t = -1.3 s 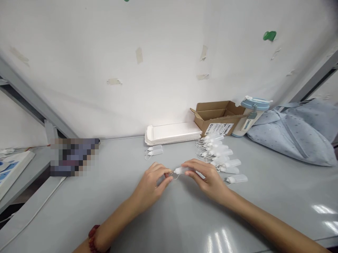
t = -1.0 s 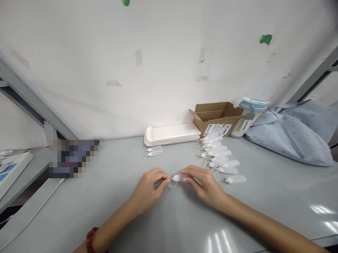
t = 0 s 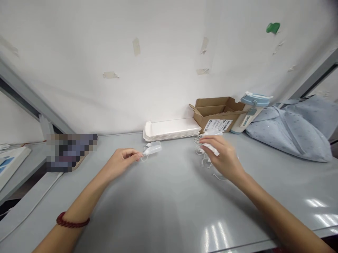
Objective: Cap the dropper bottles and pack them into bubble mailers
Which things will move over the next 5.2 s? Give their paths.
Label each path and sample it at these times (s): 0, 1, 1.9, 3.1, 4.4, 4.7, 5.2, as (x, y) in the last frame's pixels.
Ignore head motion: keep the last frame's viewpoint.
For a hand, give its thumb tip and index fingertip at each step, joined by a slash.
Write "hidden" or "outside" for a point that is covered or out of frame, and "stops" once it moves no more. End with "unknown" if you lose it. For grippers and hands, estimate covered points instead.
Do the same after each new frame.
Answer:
small translucent dropper bottle: hidden (216, 147) (210, 148) (184, 162) (181, 173) (180, 175) (178, 178)
left hand: (143, 153)/(142, 161) (144, 156)/(143, 161) (149, 154)/(148, 139) (166, 166)/(168, 173) (167, 175)/(171, 183) (167, 178)/(171, 187) (163, 180)/(165, 187)
right hand: (204, 145)/(199, 145) (217, 148)/(211, 143) (211, 150)/(207, 147) (188, 165)/(185, 159) (185, 174)/(180, 170) (185, 177)/(177, 172) (182, 180)/(176, 174)

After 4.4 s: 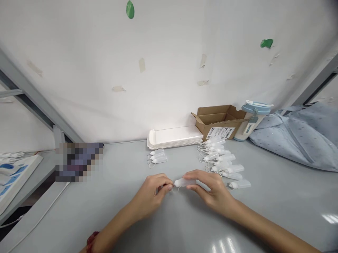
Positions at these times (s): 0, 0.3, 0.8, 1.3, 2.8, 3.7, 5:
small translucent dropper bottle: (185, 183) (185, 185) (182, 188) (163, 167) (160, 165) stops
small translucent dropper bottle: hidden hidden hidden hidden (219, 142) (186, 166) (183, 171)
left hand: (171, 184)/(175, 193) (171, 187)/(175, 197) (167, 189)/(169, 197) (153, 171)/(154, 177) (150, 168)/(149, 172) (168, 172)/(172, 175) (168, 171)/(171, 178)
right hand: (189, 184)/(184, 179) (189, 187)/(181, 182) (186, 190)/(179, 184) (200, 163)/(196, 156) (224, 144)/(219, 141) (194, 166)/(189, 163) (193, 172)/(187, 168)

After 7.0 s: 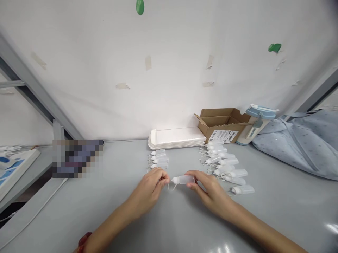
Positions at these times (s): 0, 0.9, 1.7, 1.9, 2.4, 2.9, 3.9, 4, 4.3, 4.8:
small translucent dropper bottle: (183, 180) (171, 179) (158, 173) (159, 174) (164, 170) stops
small translucent dropper bottle: hidden hidden (216, 142) (216, 143) (222, 143) (186, 178) (190, 177) (190, 178) (189, 183) (184, 183)
left hand: (166, 176)/(167, 187) (161, 173)/(158, 184) (150, 172)/(140, 182) (151, 169)/(144, 178) (162, 172)/(162, 169) (181, 220)/(198, 226) (172, 178)/(174, 190) (172, 177)/(175, 189) (173, 182)/(175, 194) (173, 183)/(174, 194)
right hand: (188, 181)/(185, 179) (190, 178)/(186, 174) (221, 145)/(214, 141) (221, 145)/(214, 140) (227, 143)/(220, 139) (194, 180)/(188, 175) (197, 181)/(191, 174) (197, 182)/(191, 175) (198, 188)/(189, 182) (194, 190)/(185, 187)

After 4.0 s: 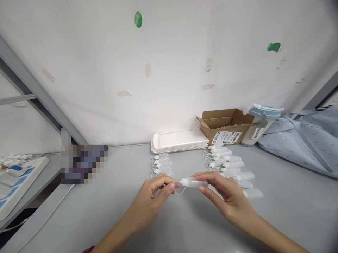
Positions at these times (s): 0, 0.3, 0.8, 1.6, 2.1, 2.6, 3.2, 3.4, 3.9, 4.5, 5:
small translucent dropper bottle: (193, 183) (193, 188) (188, 189) (189, 191) (190, 190) (169, 185) (169, 182) (168, 180) stops
small translucent dropper bottle: hidden hidden hidden hidden hidden hidden (219, 146) (219, 146) (220, 146) (220, 141) (204, 168)
left hand: (175, 183)/(179, 195) (176, 188)/(179, 200) (176, 188)/(178, 200) (176, 188)/(172, 197) (177, 188)/(177, 196) (160, 185)/(154, 195) (163, 184)/(164, 183) (163, 184)/(163, 185) (163, 185)/(160, 185) (162, 184)/(162, 184) (172, 184)/(174, 176)
right hand: (201, 187)/(194, 180) (202, 194)/(192, 188) (199, 195)/(188, 192) (199, 195)/(189, 191) (200, 194)/(191, 189) (212, 168)/(207, 167) (220, 147)/(214, 145) (220, 146)/(213, 145) (215, 146)/(212, 145) (221, 140)/(220, 142) (212, 166)/(207, 164)

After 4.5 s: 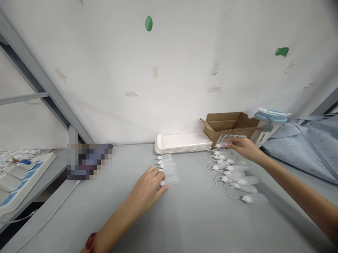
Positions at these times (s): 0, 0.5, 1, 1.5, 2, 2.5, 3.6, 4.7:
small translucent dropper bottle: (224, 144) (209, 170) (200, 186) (201, 187) (200, 190) (199, 195) (186, 197) (173, 187)
left hand: (165, 184)/(165, 184) (177, 185)/(178, 176) (181, 189)/(188, 193) (183, 190)/(187, 196) (182, 191)/(187, 196) (181, 196)/(185, 205) (172, 200)/(172, 208) (168, 190)/(170, 189)
right hand: (225, 143)/(224, 145) (217, 169)/(212, 167) (206, 186)/(202, 182) (206, 188)/(201, 183) (206, 190)/(202, 189) (204, 197)/(199, 192) (203, 197)/(198, 188) (231, 161)/(230, 163)

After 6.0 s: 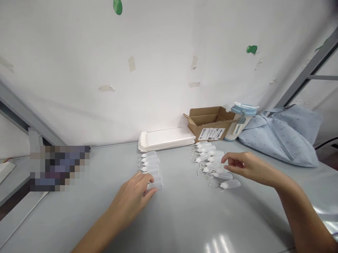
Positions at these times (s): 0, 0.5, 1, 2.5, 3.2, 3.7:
small translucent dropper bottle: (224, 176) (228, 170) (192, 203) (190, 203) (189, 204) (176, 202)
left hand: (152, 187)/(152, 187) (155, 187)/(154, 188) (173, 191)/(176, 188) (175, 199)/(176, 199) (175, 204)/(176, 201) (161, 205)/(162, 214)
right hand: (225, 165)/(223, 166) (222, 172)/(220, 171) (190, 206)/(188, 203) (186, 205)/(181, 207) (185, 207)/(179, 207) (181, 209)/(174, 201)

